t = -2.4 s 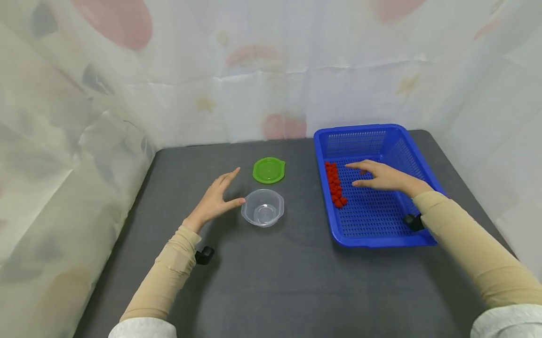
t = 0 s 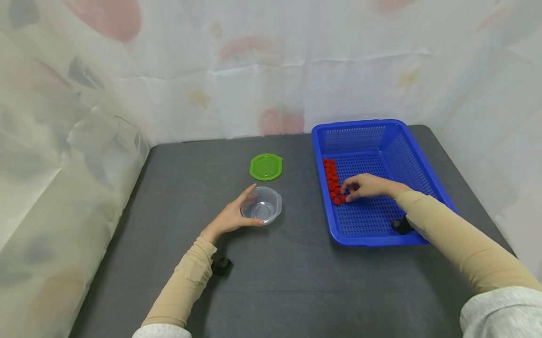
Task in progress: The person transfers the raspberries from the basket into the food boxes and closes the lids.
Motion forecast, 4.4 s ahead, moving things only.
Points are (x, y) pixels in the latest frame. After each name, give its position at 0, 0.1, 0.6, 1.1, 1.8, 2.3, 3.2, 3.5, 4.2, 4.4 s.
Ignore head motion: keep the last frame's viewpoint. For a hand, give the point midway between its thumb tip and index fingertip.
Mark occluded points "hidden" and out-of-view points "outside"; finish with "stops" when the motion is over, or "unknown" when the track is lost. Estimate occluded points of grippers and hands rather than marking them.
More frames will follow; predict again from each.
red raspberry: (342, 198) (342, 198) (342, 199) (343, 200) (343, 197) (343, 191) (338, 181) (333, 176) (294, 174) (283, 174)
right hand: (340, 198) (340, 199) (341, 200) (341, 201) (340, 197) (341, 192) (335, 181) (329, 176) (288, 174) (277, 174)

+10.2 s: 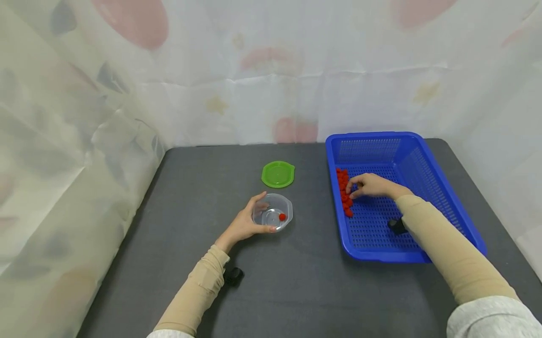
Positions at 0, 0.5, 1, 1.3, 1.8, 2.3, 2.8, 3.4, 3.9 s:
red raspberry: (348, 197) (348, 197) (349, 196) (349, 197) (350, 197) (353, 196) (355, 183) (348, 167) (332, 166)
right hand: (344, 196) (346, 196) (347, 197) (346, 197) (346, 197) (350, 195) (352, 183) (345, 165) (327, 164)

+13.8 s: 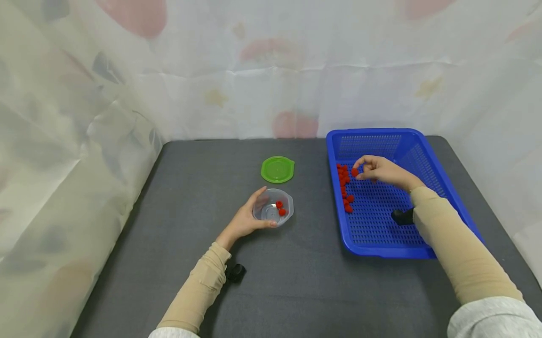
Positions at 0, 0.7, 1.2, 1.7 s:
red raspberry: (355, 172) (344, 160) (322, 155) (301, 154)
right hand: (350, 173) (340, 162) (317, 157) (296, 155)

